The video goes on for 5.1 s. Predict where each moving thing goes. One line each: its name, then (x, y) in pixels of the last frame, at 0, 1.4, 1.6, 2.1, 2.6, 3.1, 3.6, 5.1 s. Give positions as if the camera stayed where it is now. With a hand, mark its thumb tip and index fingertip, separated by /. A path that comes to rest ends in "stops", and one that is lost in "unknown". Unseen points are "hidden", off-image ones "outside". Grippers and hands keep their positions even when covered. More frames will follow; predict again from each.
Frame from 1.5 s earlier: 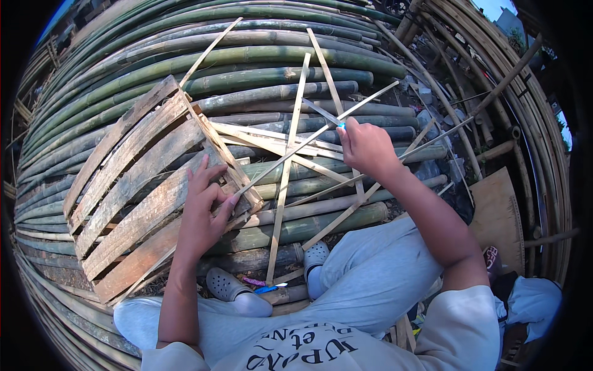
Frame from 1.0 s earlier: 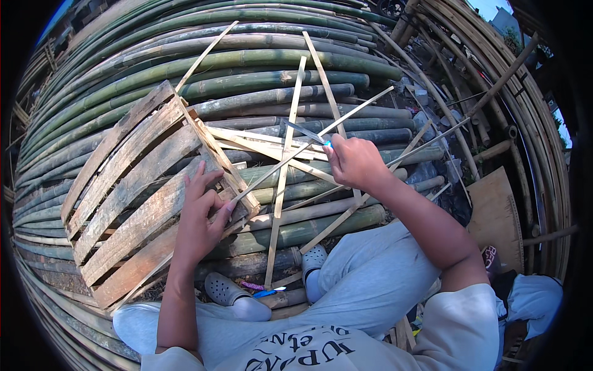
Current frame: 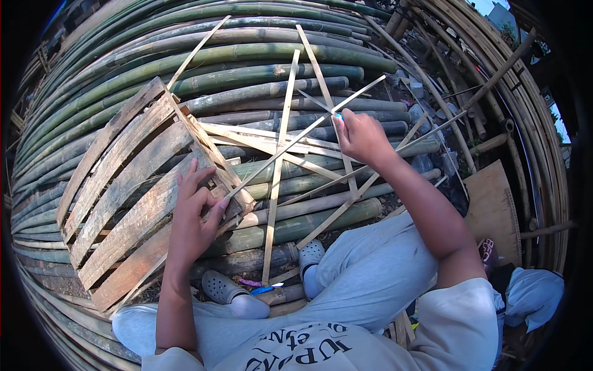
knife with blue handle: (327, 109) (273, 164) (289, 151) (297, 139) (297, 130) (274, 164) (294, 150) (296, 144)
right hand: (338, 119)/(348, 126) (283, 177)/(303, 180) (295, 158)/(313, 158) (303, 152)/(318, 157) (304, 142)/(319, 153) (288, 171)/(307, 173) (302, 154)/(319, 159) (306, 155)/(322, 159)

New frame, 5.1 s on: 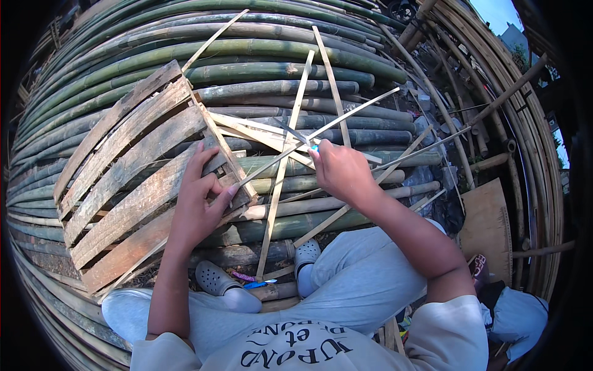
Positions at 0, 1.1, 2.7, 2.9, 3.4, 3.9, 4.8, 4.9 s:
knife with blue handle: (304, 140) (365, 95) (307, 138) (375, 97) (377, 94) (357, 114) (351, 131) (377, 112)
right hand: (314, 152)/(328, 158) (372, 106)/(378, 117) (316, 148)/(331, 156) (374, 104)/(381, 117) (381, 104)/(385, 116) (371, 116)/(379, 124) (360, 136)/(372, 130) (380, 118)/(388, 119)

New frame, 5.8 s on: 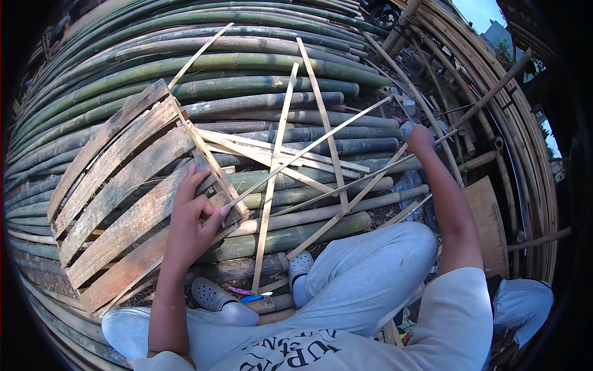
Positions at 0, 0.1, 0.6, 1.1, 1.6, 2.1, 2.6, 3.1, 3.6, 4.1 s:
knife with blue handle: (408, 117) (407, 119) (306, 162) (260, 182) (262, 185) (264, 180) (250, 201) (257, 194) (262, 190) (260, 186)
long thin bamboo strip: (248, 192) (248, 191) (244, 194) (229, 207) (227, 217) (229, 213) (231, 213) stops
left hand: (224, 210)/(205, 218) (224, 212)/(205, 220) (221, 209)/(204, 220) (229, 231)/(211, 218) (226, 238)/(221, 225) (222, 228)/(216, 215) (234, 231)/(218, 219) (231, 231)/(211, 225) (228, 224)/(216, 221) (226, 222)/(216, 225)
right hand: (411, 130)/(414, 135) (414, 126)/(415, 133) (319, 173)/(331, 177) (275, 201)/(285, 200) (277, 199)/(285, 199) (280, 193)/(289, 193) (266, 215)/(277, 213) (267, 206)/(278, 204) (273, 203)/(285, 202) (273, 200)/(286, 201)

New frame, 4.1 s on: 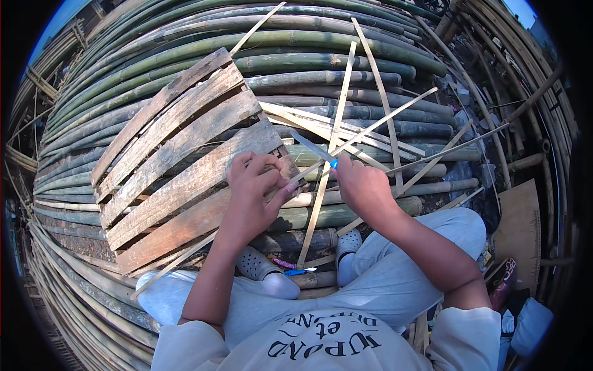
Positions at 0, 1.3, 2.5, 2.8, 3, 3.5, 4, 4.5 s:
knife with blue handle: (323, 155) (349, 116) (338, 115) (347, 132) (354, 134) (331, 149) (378, 121) (404, 111)
long thin bamboo strip: (297, 177) (294, 170) (285, 177) (298, 173) (308, 163) (313, 162) (316, 166) (321, 168)
left hand: (287, 187)/(277, 188) (288, 177)/(276, 183) (294, 185)/(278, 183) (301, 184)/(288, 173) (303, 171)/(298, 159) (309, 168)/(302, 172) (311, 173)/(301, 181) (314, 173)/(304, 184)
right hand: (336, 170)/(348, 172) (357, 134)/(361, 137) (348, 127)/(356, 135) (357, 142)/(366, 150) (363, 147)/(371, 154) (344, 163)/(356, 165) (384, 134)/(394, 141) (405, 119)/(410, 127)

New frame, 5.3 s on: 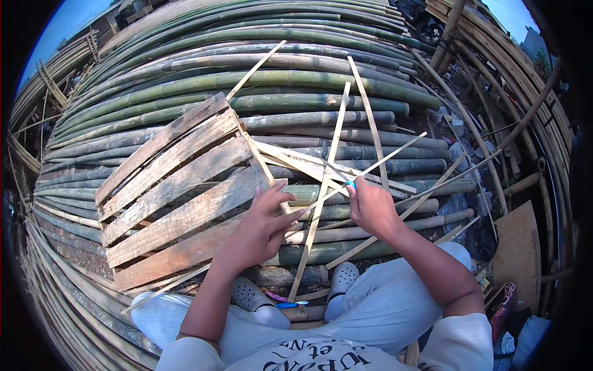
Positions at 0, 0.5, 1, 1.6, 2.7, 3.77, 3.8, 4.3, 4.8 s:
knife with blue handle: (341, 176) (341, 179) (353, 169) (330, 186) (323, 185) (343, 170) (350, 165) (352, 158) (340, 175)
left hand: (284, 227)/(297, 216) (300, 218)/(296, 220) (296, 213)/(290, 226) (297, 211)/(289, 223) (298, 208)/(293, 221) (293, 208)/(289, 220) stops
right hand: (349, 190)/(358, 193) (350, 193)/(359, 196) (361, 183)/(370, 186) (341, 201)/(353, 202) (330, 201)/(343, 202) (355, 184)/(365, 184) (358, 179)/(368, 180) (364, 171)/(373, 170) (357, 183)/(368, 179)

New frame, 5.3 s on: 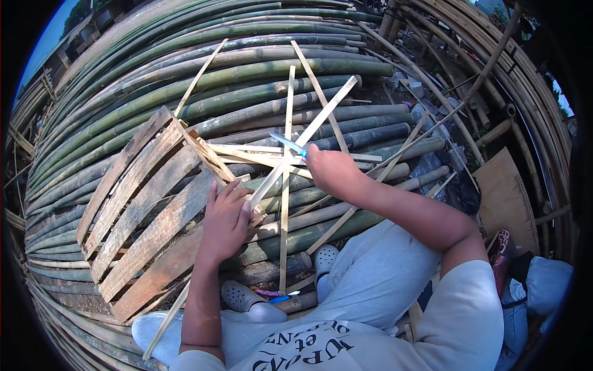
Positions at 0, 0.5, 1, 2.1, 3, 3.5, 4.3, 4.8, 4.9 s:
knife with blue handle: (296, 147) (296, 137) (297, 139) (284, 153) (293, 139) (297, 138) (283, 146) (284, 141) (281, 144)
long thin bamboo strip: (252, 202) (247, 205) (247, 210) (271, 169) stops
left hand: (245, 203)/(249, 214) (244, 216)/(244, 208) (245, 221)/(245, 211) (278, 173)/(273, 185) (274, 169)/(266, 180) stops
right hand: (306, 160)/(317, 161) (309, 149)/(314, 122) (317, 143)/(313, 140) (300, 160)/(313, 159) (304, 150)/(317, 148) (308, 146)/(319, 144) (297, 159)/(309, 156) (299, 152)/(310, 149) (300, 151)/(311, 149)

